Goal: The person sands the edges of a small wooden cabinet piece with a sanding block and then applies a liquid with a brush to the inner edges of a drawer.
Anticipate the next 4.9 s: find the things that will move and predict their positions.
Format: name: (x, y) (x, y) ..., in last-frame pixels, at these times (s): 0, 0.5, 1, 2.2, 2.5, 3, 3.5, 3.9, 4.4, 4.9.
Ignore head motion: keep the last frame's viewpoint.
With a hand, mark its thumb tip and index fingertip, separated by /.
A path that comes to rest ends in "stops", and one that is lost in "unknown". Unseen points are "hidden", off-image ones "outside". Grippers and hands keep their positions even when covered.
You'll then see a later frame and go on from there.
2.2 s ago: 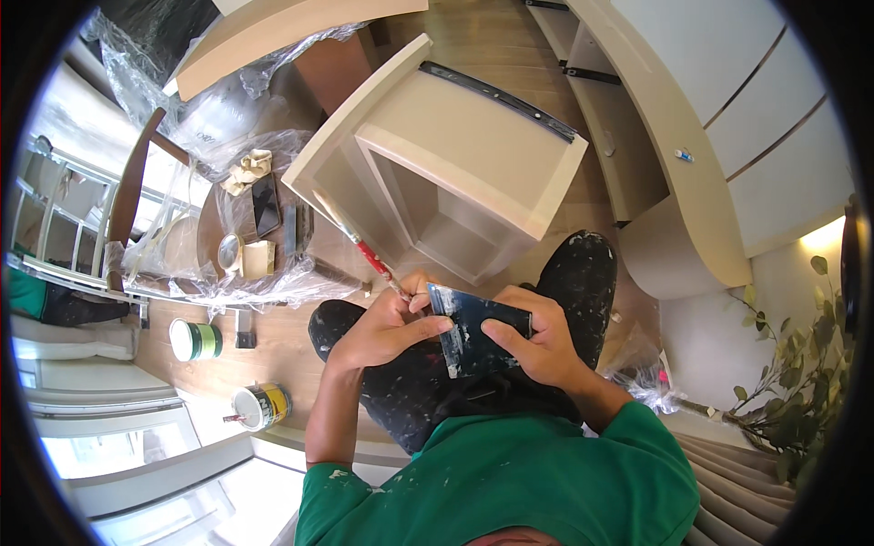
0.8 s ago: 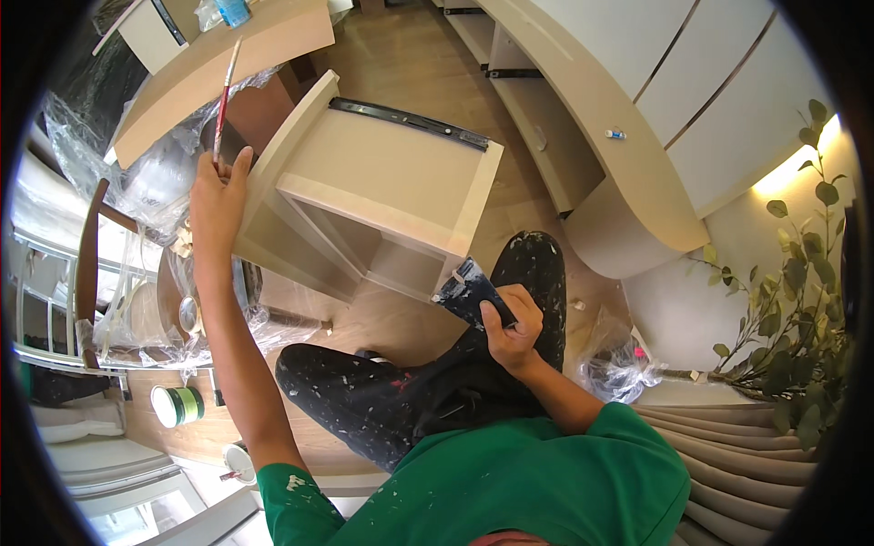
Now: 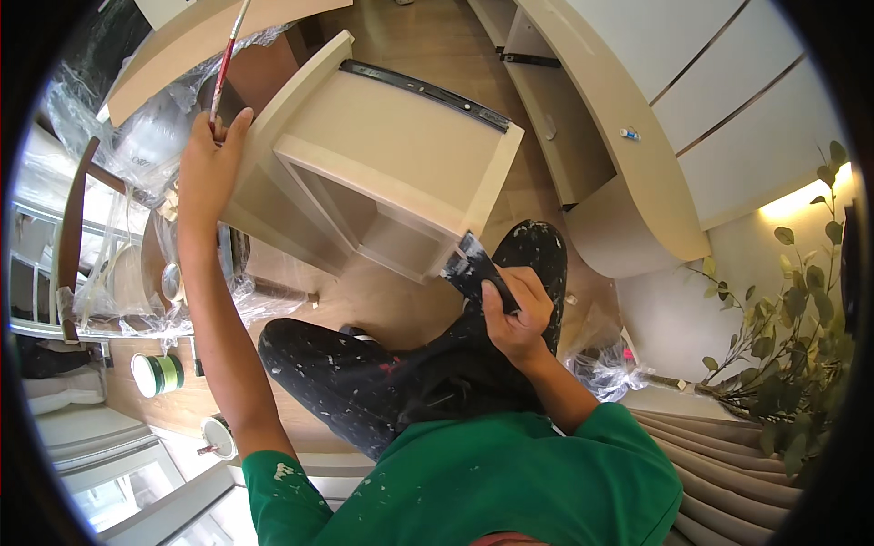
blue paint-stained scraper: (477, 272) (455, 256) (469, 264) (511, 217) (344, 83) (273, 120) (276, 127) (287, 133) (296, 136) (307, 141)
thin red-handled paintbrush: (220, 86) (219, 93) (223, 98) (234, 88) (229, 74) (209, 87) (204, 92) (202, 90) (236, 181) (237, 185)
left hand: (246, 111)/(219, 142) (247, 111)/(217, 144) (250, 111)/(220, 144) (255, 104)/(231, 130) (242, 102)/(231, 119) (224, 104)/(219, 110) (220, 109)/(214, 111) stops
right hand: (486, 283)/(489, 263) (469, 271)/(469, 250) (481, 273)/(480, 245) (538, 183)/(518, 150) (316, 66)/(299, 37) (284, 122)/(253, 95) (287, 127)/(255, 101) (298, 132)/(263, 109) (312, 136)/(269, 119) (320, 139)/(276, 125)

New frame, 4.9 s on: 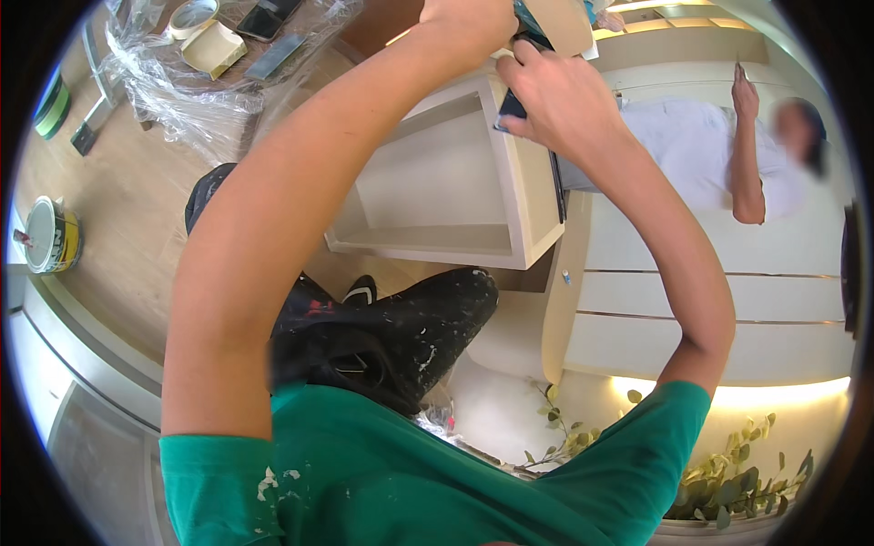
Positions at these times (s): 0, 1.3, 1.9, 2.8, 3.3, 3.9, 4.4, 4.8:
blue paint-stained scraper: (511, 106) (515, 131) (512, 160) (521, 198) (523, 244) (512, 345) (490, 272) (497, 258)
thin red-handled paintbrush: (399, 37) hidden hidden hidden hidden hidden outside outside
left hand: (494, 3)/outside (490, 1)/outside outside outside outside outside outside/(522, 21) outside/(503, 16)
right hand: (513, 115)/(518, 76) (521, 140)/(518, 101) (521, 169)/(517, 129) (527, 207)/(523, 175) (533, 241)/(530, 212) (522, 347)/(528, 334) (487, 283)/(504, 264) (490, 268)/(518, 249)

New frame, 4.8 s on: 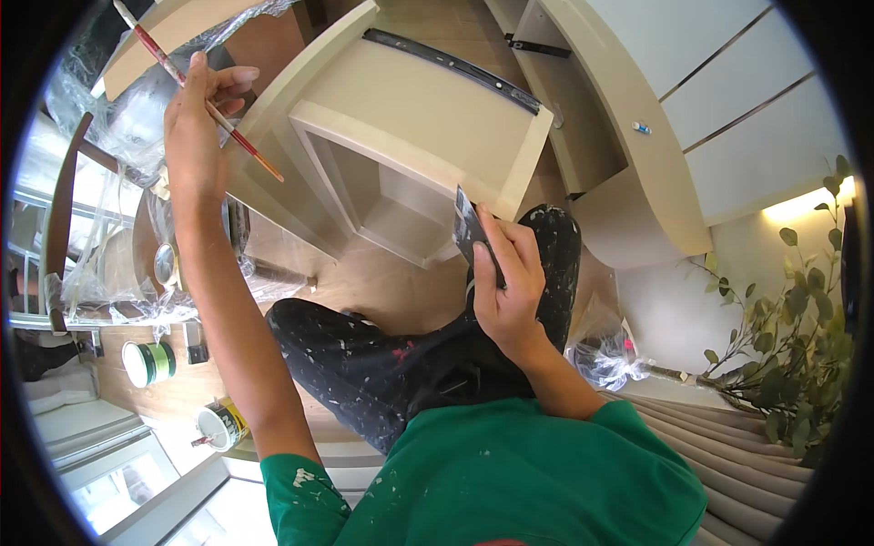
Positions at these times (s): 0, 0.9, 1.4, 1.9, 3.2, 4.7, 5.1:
blue paint-stained scraper: (472, 235) (467, 228) (569, 261) (556, 253) (559, 257) (560, 251) (564, 251)
thin red-handled paintbrush: (199, 98) (224, 121) (174, 121) (387, 176) (424, 197) (423, 169) (335, 119)
left hand: (197, 60)/(241, 71) (207, 57)/(236, 67) (150, 84)/(210, 85) (440, 202)/(414, 160) (436, 204)/(447, 172) (405, 173)/(408, 142) (338, 157)/(297, 116)
right hand: (479, 246)/(483, 209) (481, 239)/(479, 200) (600, 257)/(595, 223) (583, 239)/(573, 228) (585, 240)/(573, 230) (586, 234)/(576, 223) (589, 237)/(577, 220)

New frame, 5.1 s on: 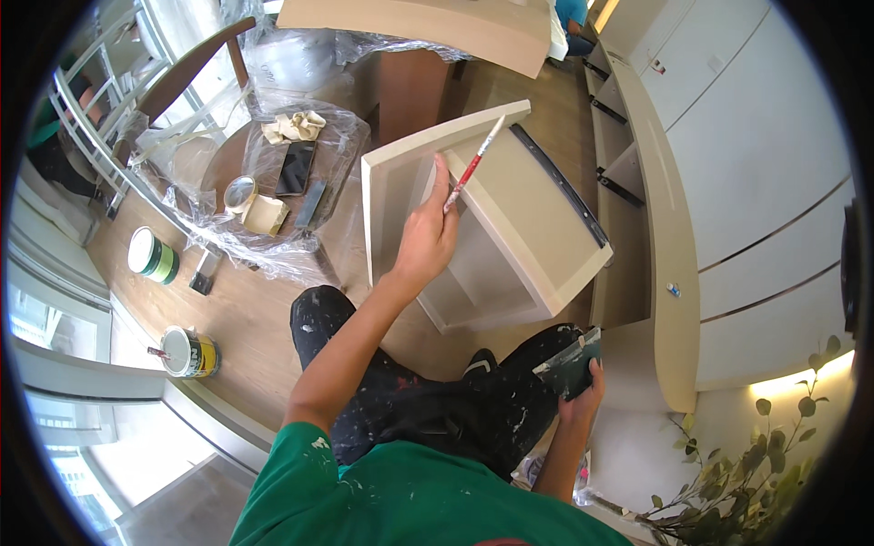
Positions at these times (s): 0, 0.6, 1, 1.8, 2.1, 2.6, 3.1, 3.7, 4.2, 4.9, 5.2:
blue paint-stained scraper: (571, 364) (451, 233) (444, 201) (449, 225) (511, 346) (490, 354) (449, 359) (551, 259) (480, 168) (496, 195) (495, 208)
thin red-handled paintbrush: (464, 177) (409, 68) (405, 74) (410, 66) (387, 98) (430, 272) (407, 296) (293, 116) (355, 118) (287, 135) (333, 235)
left hand: (452, 206)/(439, 158) (417, 81)/(439, 72) (417, 89)/(436, 73) (419, 89)/(439, 79) (431, 129)/(446, 118) (461, 337)/(462, 333) (422, 349)/(412, 352) (345, 148)/(347, 151) (384, 150)/(379, 152) (295, 118)/(312, 137) (310, 123)/(321, 151)
right hand: (596, 361)/(592, 345) (461, 246)/(469, 201) (453, 205)/(462, 165) (464, 218)/(469, 182) (531, 334)/(529, 296) (508, 348)/(496, 304) (460, 344)/(446, 324) (574, 237)/(573, 210) (484, 171)/(474, 140) (489, 190)/(475, 153) (502, 213)/(482, 186)

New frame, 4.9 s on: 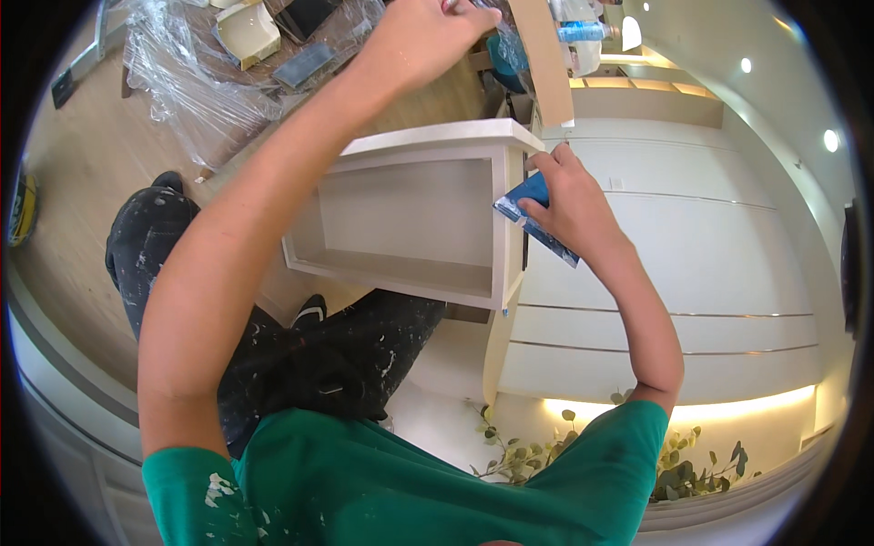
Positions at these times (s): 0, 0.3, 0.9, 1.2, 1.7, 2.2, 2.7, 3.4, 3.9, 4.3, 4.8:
blue paint-stained scraper: (530, 210) (514, 214) (505, 223) (505, 222) (511, 222) (506, 225) (503, 241) (501, 253) (496, 270) (502, 259) (500, 273)
thin red-handled paintbrush: (447, 5) (360, 129) (353, 124) stops
left hand: (489, 14)/(462, 35) (481, 28)/(451, 53) (488, 19)/(456, 45) stops
right hand: (525, 202)/(538, 173) (514, 219)/(520, 194) (510, 226)/(514, 203) (512, 230)/(516, 208) (512, 231)/(516, 206) (511, 230)/(515, 205) (512, 243)/(516, 225) (512, 248)/(515, 239) (513, 251)/(514, 248) (513, 260)/(514, 247) (520, 267)/(519, 266)

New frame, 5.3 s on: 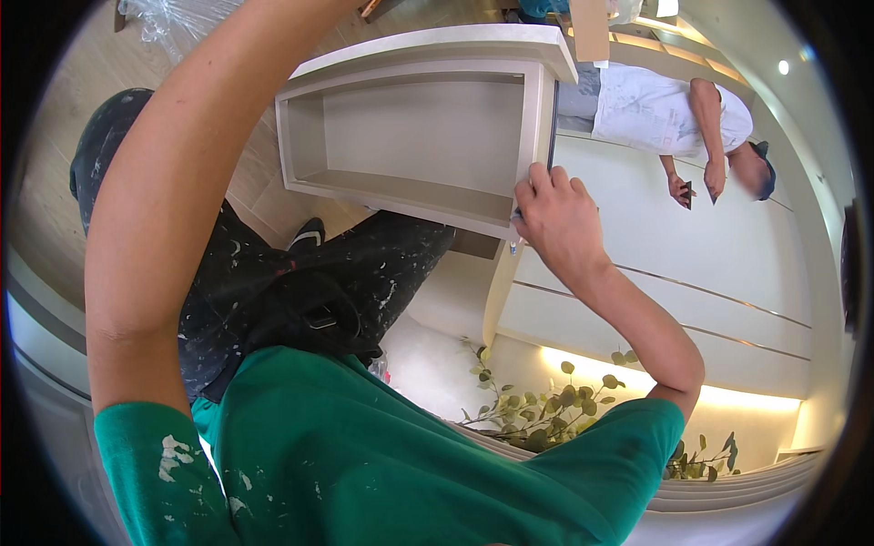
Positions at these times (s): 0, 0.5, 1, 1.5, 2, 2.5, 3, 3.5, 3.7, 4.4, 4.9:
blue paint-stained scraper: (518, 216) (532, 177) (522, 198) (517, 209) (535, 151) (531, 153) (535, 158) (527, 150) (527, 144) (466, 197) (485, 160)
thin red-handled paintbrush: (370, 8) (368, 8) (364, 7) (365, 7) (366, 2) outside outside outside (368, 2) outside outside
right hand: (539, 208)/(539, 205) (535, 185)/(550, 170) (535, 203)/(542, 176) (536, 200)/(540, 186) (539, 160)/(555, 139) (538, 161)/(548, 141) (538, 168)/(550, 142) (534, 159)/(543, 134) (533, 155)/(541, 130) (478, 198)/(472, 184) (491, 170)/(493, 166)

